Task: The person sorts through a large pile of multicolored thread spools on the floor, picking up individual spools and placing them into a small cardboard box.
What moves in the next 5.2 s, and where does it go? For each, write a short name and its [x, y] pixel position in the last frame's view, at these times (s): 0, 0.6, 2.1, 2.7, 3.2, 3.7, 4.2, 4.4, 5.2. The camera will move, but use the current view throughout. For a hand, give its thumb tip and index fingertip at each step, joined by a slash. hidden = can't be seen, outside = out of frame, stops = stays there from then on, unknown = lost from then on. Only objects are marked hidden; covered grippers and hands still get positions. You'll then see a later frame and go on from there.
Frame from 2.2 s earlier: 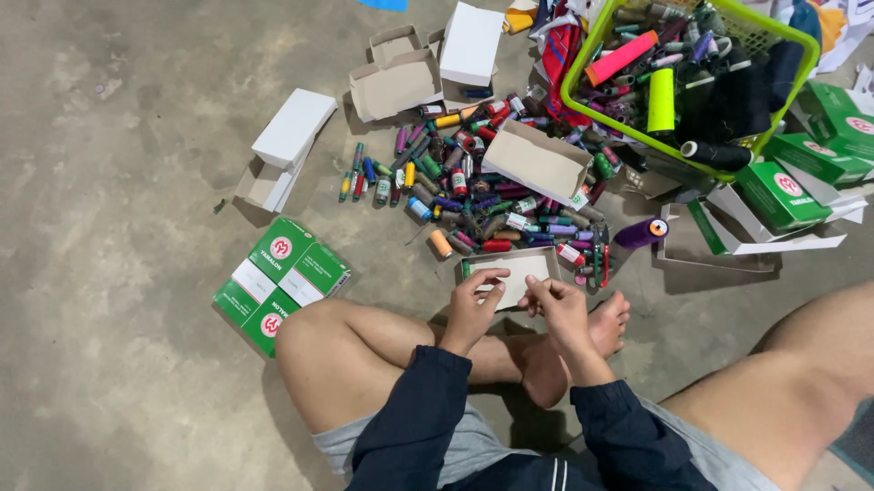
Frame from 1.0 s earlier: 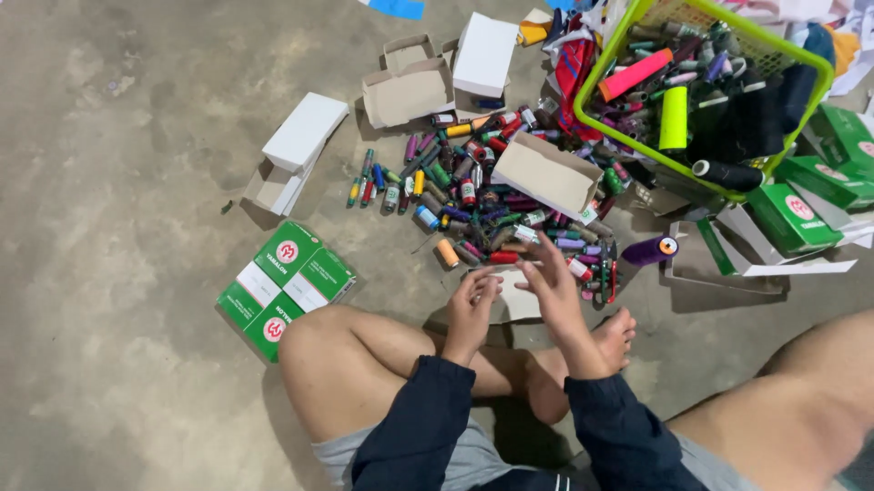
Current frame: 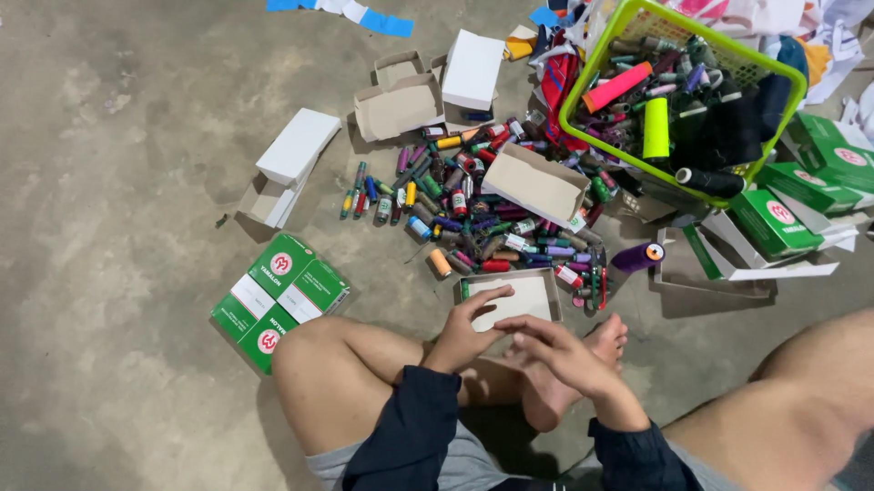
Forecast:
green thread spool: [432, 187] [432, 187] [452, 186] [484, 247] [479, 237] [499, 229] [484, 242] [488, 242] [495, 245]
left hand: [513, 332]/[511, 287] [471, 307]/[487, 302] [462, 205]/[448, 164] [483, 274]/[484, 238] [474, 238]/[474, 235] [428, 227]/[430, 214] [497, 260]/[498, 239] [495, 255]/[498, 246] [499, 258]/[493, 249]
right hand: [512, 332]/[490, 323] [566, 334]/[549, 329] [548, 295]/[538, 278] [481, 260]/[482, 244] [470, 256]/[485, 239] [507, 240]/[501, 231] [497, 262]/[499, 244] [496, 262]/[503, 246] [504, 262]/[511, 247]

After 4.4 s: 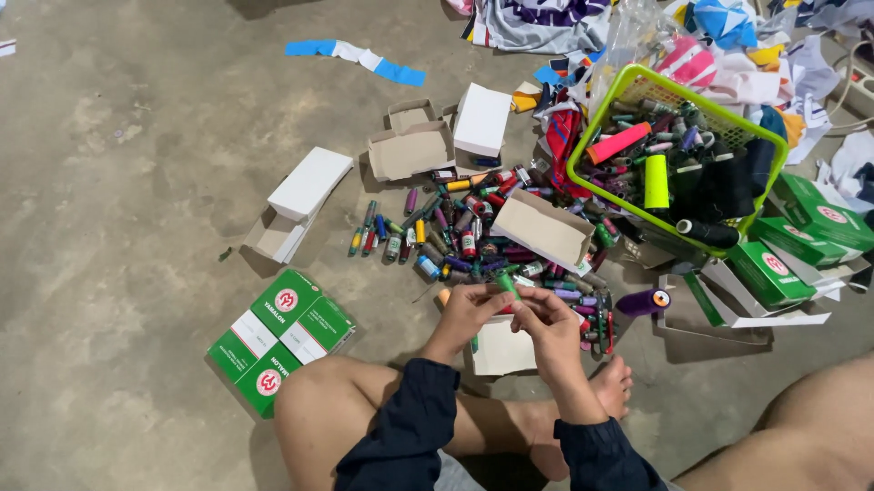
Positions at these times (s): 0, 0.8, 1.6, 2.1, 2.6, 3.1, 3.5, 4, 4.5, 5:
green thread spool: [508, 285] [515, 288] [517, 293] [519, 298] [525, 299] [524, 304] [517, 324] [515, 333] [489, 332] [487, 331]
left hand: [516, 298]/[518, 289] [520, 301]/[512, 291] [520, 301]/[512, 299] [507, 287]/[511, 279] [489, 276]/[494, 275] [528, 313]/[528, 290] [521, 339]/[517, 315] [516, 352]/[509, 329] [476, 340]/[472, 330] [475, 340]/[471, 329]
right hand: [514, 304]/[520, 289] [522, 305]/[529, 290] [528, 310]/[522, 299] [527, 309]/[530, 289] [534, 308]/[538, 289] [531, 314]/[541, 292] [527, 333]/[531, 313] [519, 334]/[522, 322] [488, 327]/[495, 320] [499, 338]/[497, 326]

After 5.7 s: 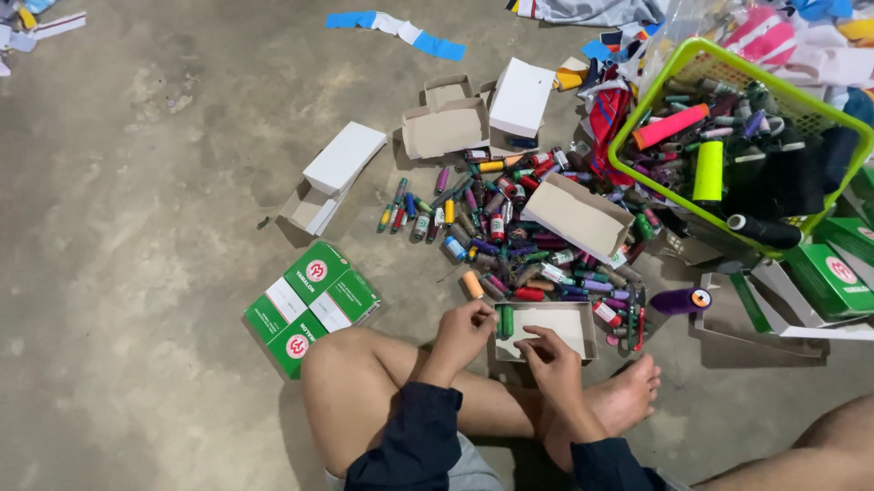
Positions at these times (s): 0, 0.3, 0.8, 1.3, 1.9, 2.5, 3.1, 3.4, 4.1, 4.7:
slim green thread spool: [534, 256] [534, 256] [534, 256] [534, 256] [534, 256] [508, 268] [514, 252] [523, 273] [550, 339] [527, 325]
left hand: [495, 316]/[496, 325] [505, 315]/[505, 314] [519, 327]/[521, 318] [535, 262]/[546, 256] [539, 268]/[533, 259] [506, 279]/[515, 256] [508, 265]/[503, 253] [514, 284]/[509, 274] [548, 341]/[550, 330] [501, 336]/[487, 325]
right hand: [521, 344]/[523, 331] [565, 325]/[564, 306] [601, 349]/[606, 332] [592, 342]/[597, 337] [598, 339]/[598, 339] [596, 342]/[597, 340] [593, 339]/[593, 338] [594, 339]/[595, 337] [548, 348]/[552, 336] [527, 335]/[535, 324]

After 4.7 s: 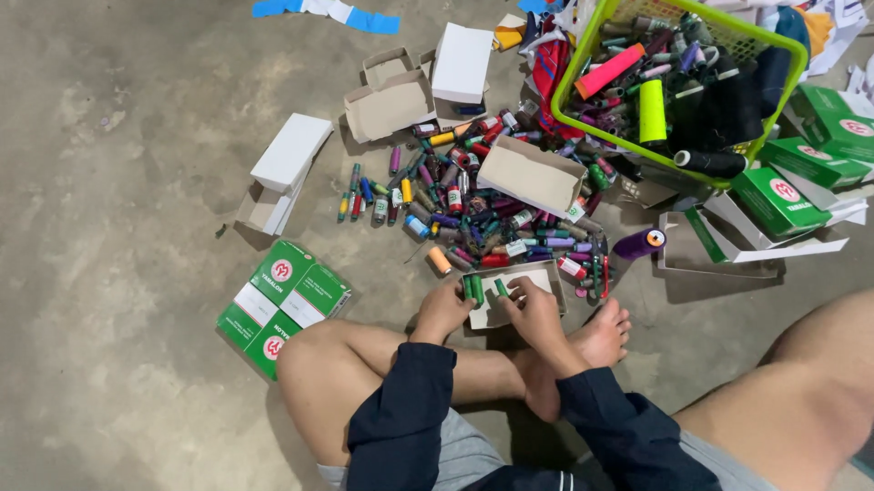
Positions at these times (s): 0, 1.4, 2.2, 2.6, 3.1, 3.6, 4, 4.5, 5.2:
bright green thread spool: [598, 176] [598, 176] [598, 176] [598, 176] [598, 176] [598, 176] [598, 176] [598, 176] [556, 220]
empty brown cardboard tray: [531, 176] [531, 176] [534, 176] [460, 179] [434, 209] stops
left hand: [476, 304]/[463, 295] [483, 293]/[467, 285] [547, 215]/[533, 186] [481, 206]/[479, 203] [493, 253]/[479, 222] [523, 260]/[526, 253] [571, 214]/[571, 209] [619, 180]/[588, 177] [560, 235]/[555, 219]
right hand: [502, 298]/[508, 286] [565, 299]/[569, 288] [580, 292]/[582, 288] [577, 291]/[576, 290] [573, 293]/[573, 290] [574, 292]/[573, 287] [569, 288]/[577, 277] stops

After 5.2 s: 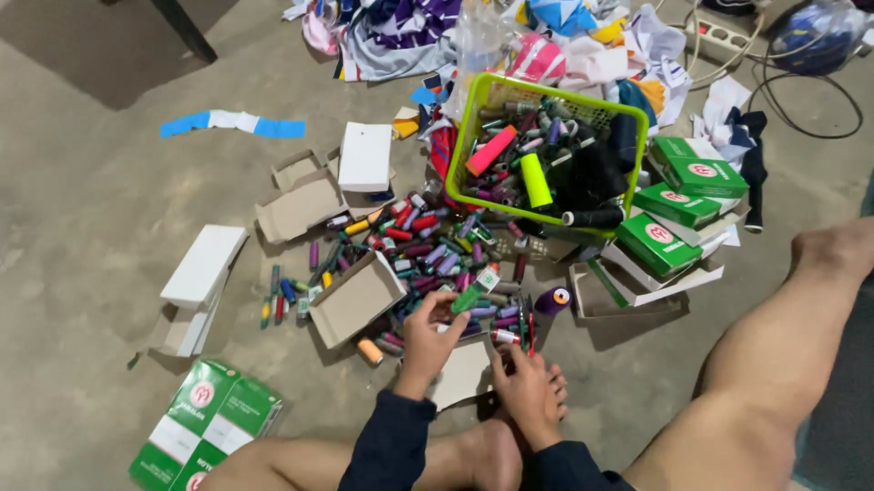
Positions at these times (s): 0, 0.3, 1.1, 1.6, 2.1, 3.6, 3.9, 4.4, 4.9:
bright green thread spool: [466, 299] [427, 368] [456, 369] [467, 373] [469, 370] [480, 364] [472, 373] [456, 358] [453, 357]
left hand: [467, 316]/[461, 300] [423, 389]/[418, 366] [445, 388]/[442, 367] [452, 389]/[447, 363] [451, 381]/[446, 370] [387, 360]/[382, 343] [463, 388]/[464, 366] [442, 369]/[438, 354] [441, 370]/[436, 354]
right hand: [498, 355]/[502, 347] [483, 364]/[487, 358] [457, 385]/[459, 356] [462, 378]/[460, 363] [464, 380]/[465, 362] [476, 369]/[471, 355] [470, 377]/[467, 361] [452, 372]/[456, 362] [448, 367]/[446, 376]

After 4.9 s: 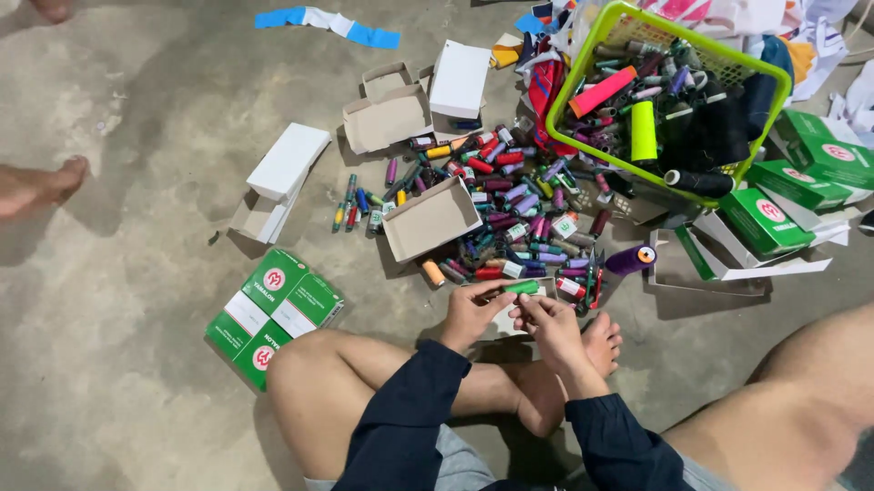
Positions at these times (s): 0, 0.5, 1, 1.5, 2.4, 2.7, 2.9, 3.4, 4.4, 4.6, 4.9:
bright green thread spool: [522, 288] [508, 274] [513, 278] [512, 277] [508, 271] [491, 260] [486, 260] [503, 270] [483, 261] [490, 266] [493, 269]
left hand: [516, 294]/[512, 279] [499, 280]/[496, 266] [509, 285]/[504, 269] [510, 291]/[505, 272] [507, 285]/[498, 265] [488, 275]/[480, 258] [483, 274]/[475, 258] [495, 279]/[489, 266] [464, 266]/[467, 260] [473, 269]/[475, 263] [476, 271]/[478, 265]
right hand: [519, 295]/[515, 303] [525, 301]/[521, 308] [505, 292]/[502, 293] [515, 285]/[511, 287] [518, 280]/[516, 276] [541, 279]/[536, 276] [593, 274]/[591, 276] [556, 294]/[565, 272] [596, 276]/[594, 269] [607, 287]/[624, 264] [614, 296]/[612, 278]

